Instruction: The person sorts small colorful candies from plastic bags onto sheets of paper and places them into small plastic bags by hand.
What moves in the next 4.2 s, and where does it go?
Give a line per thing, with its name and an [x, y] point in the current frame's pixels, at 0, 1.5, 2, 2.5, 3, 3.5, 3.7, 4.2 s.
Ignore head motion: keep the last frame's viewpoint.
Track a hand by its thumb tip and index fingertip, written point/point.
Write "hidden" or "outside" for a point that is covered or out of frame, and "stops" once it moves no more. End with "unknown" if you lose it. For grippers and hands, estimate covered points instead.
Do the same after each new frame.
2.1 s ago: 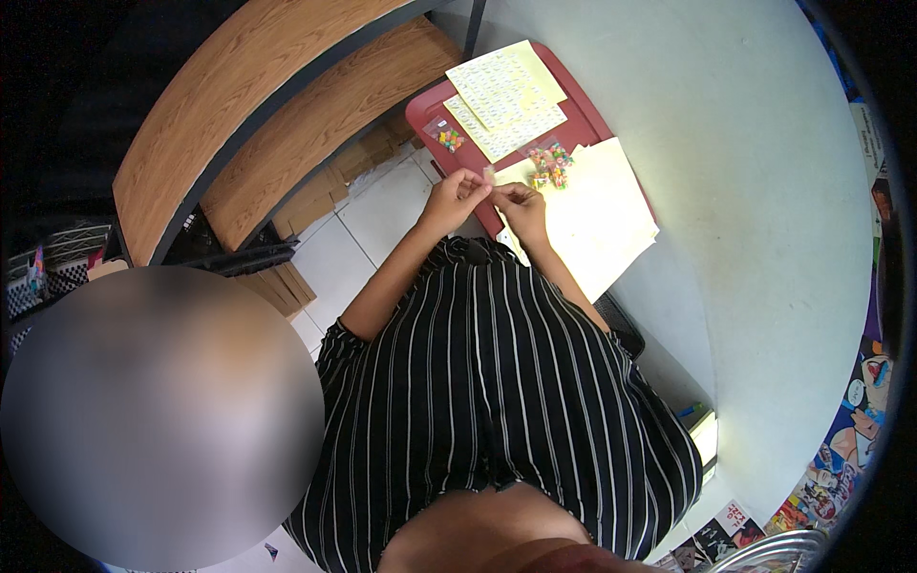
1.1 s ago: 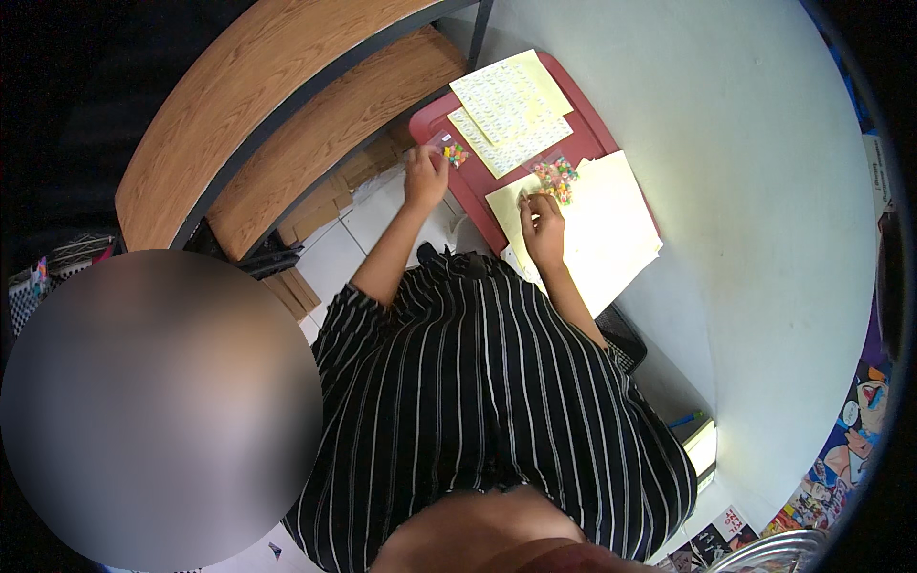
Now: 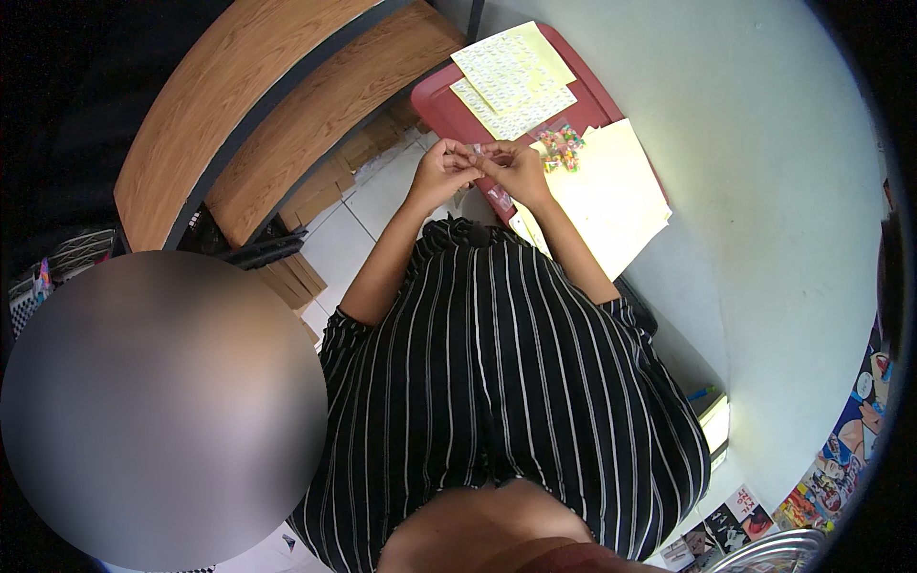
small clear zip bag with fewer candies: [500, 198] [500, 198] [510, 186] [527, 166] [555, 165] [570, 164] stops
small labeled zip bag of colorful candies: [471, 158] [471, 163] [461, 163] [480, 170] [515, 165] [540, 162] stops
left hand: [478, 168]/[470, 156] [488, 175]/[481, 149] [479, 173]/[472, 150] [497, 182]/[492, 156] [527, 181]/[525, 148] [545, 179]/[546, 147] stops
right hand: [475, 160]/[480, 153] [498, 176]/[497, 158] [514, 192]/[508, 179] [525, 176]/[527, 161] [555, 170]/[549, 154] [569, 169]/[567, 157] stops

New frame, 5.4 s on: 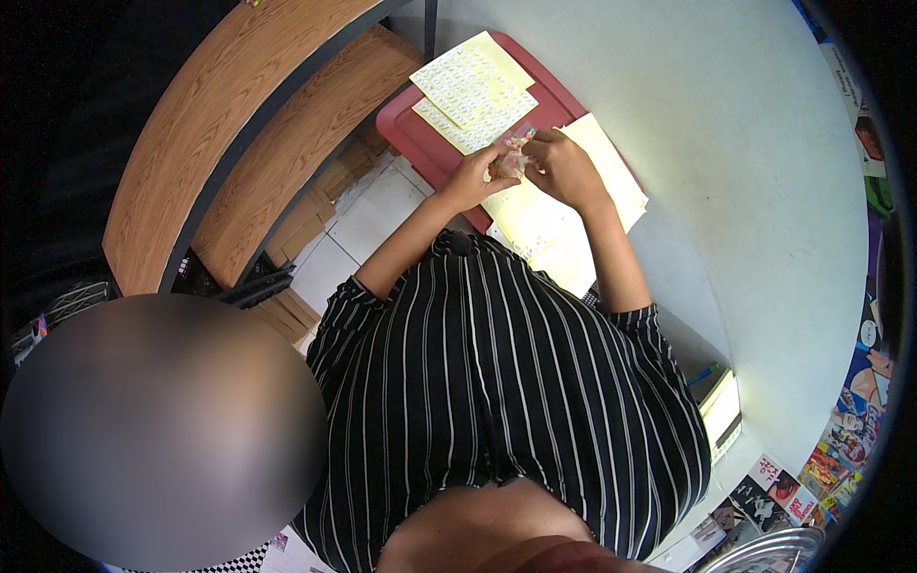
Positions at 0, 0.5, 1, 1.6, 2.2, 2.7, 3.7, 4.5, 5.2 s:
small clear zip bag with fewer candies: [526, 163] [523, 164] [525, 161] [508, 161] [508, 171] [499, 204] stops
small labeled zip bag of colorful candies: [506, 166] [503, 168] [490, 165] [460, 170] [470, 173] [476, 175] [473, 160] [474, 170] [472, 181]
left hand: [518, 181]/[511, 154] [514, 183]/[511, 153] [487, 149]/[502, 138] [466, 153]/[471, 150] [469, 157]/[476, 131] [476, 188]/[478, 139] [476, 163]/[475, 158] [481, 170]/[477, 170] [485, 195]/[473, 168]
right hand: [533, 165]/[533, 154] [534, 170]/[530, 157] [528, 162]/[528, 150] [527, 150]/[515, 145] [522, 165]/[517, 163] [508, 166]/[504, 155] [504, 164]/[500, 156] [495, 174]/[493, 162] [499, 170]/[494, 165]

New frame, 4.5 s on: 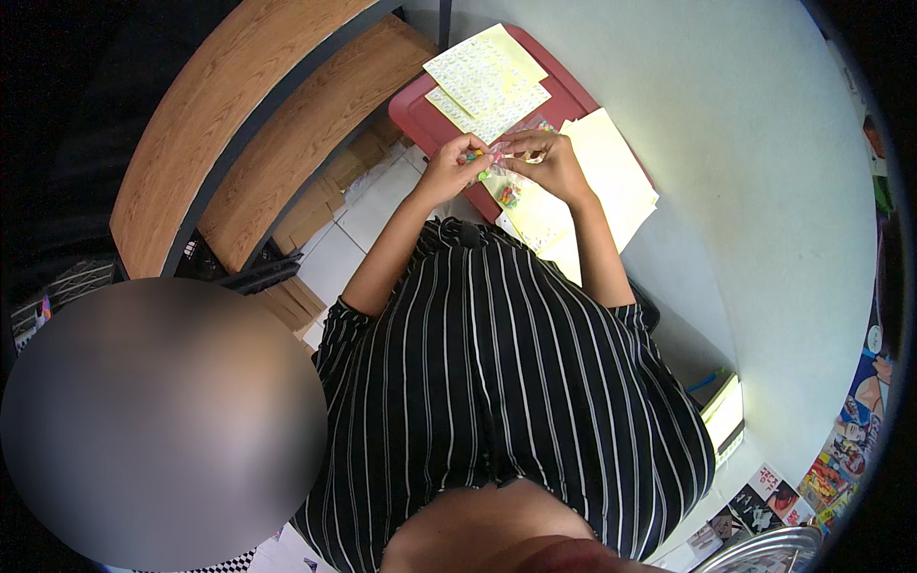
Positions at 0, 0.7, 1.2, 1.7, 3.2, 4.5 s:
small clear zip bag with fewer candies: [509, 193] [509, 193] [511, 192] [509, 169] [494, 161] [501, 157]
small labeled zip bag of colorful candies: [484, 158] [482, 169] [476, 159] [465, 158] [478, 158] [461, 143]
left hand: [492, 158]/[487, 157] [495, 184]/[484, 157] [484, 163]/[485, 156] [492, 177]/[475, 144] [513, 169]/[495, 141] [487, 142]/[474, 138]
right hand: [505, 161]/[503, 149] [509, 158]/[505, 153] [525, 181]/[531, 181] [518, 171]/[518, 170] [514, 164]/[512, 158] [514, 146]/[527, 134]

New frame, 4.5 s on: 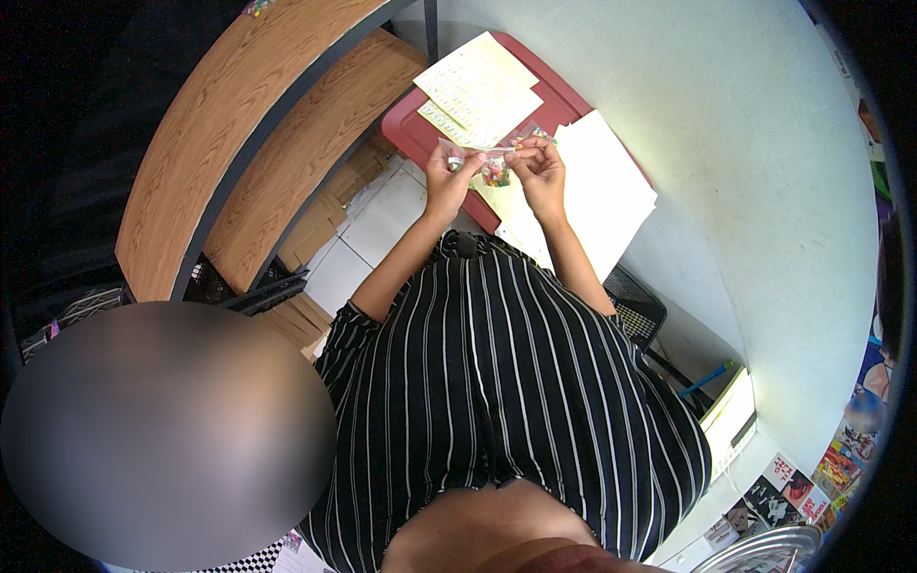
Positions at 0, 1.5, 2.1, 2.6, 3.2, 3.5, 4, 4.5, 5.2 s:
small clear zip bag with fewer candies: [496, 168] [493, 166] [494, 168] [496, 163] [492, 182] [506, 202] stops
left hand: [480, 155]/[467, 152] [485, 159]/[467, 157] [490, 161]/[472, 161] [486, 159]/[467, 158] [487, 169]/[472, 159] [480, 162]/[474, 148] [474, 158]/[469, 137] [454, 148]/[457, 143] [440, 141]/[443, 140]
right hand: [507, 157]/[520, 144] [502, 158]/[513, 143] [498, 162]/[510, 140] [505, 157]/[517, 141] [508, 166]/[517, 151] [526, 181]/[533, 173] [482, 143]/[483, 122] [475, 148]/[484, 117] [469, 141]/[474, 107]

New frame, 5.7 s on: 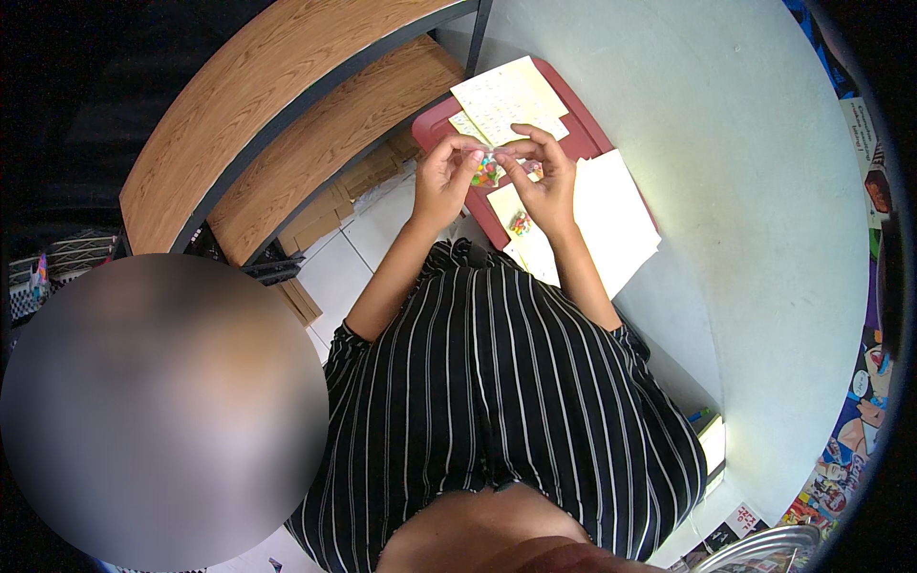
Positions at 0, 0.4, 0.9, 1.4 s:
small labeled zip bag of colorful candies: [486, 169] [488, 178] [496, 179] [507, 199]
left hand: [480, 152]/[481, 147] [486, 163]/[484, 158] [490, 168]/[487, 171] [505, 190]/[501, 177]
right hand: [499, 159]/[514, 126] [499, 164]/[512, 138] [515, 169]/[525, 151] [519, 189]/[527, 164]

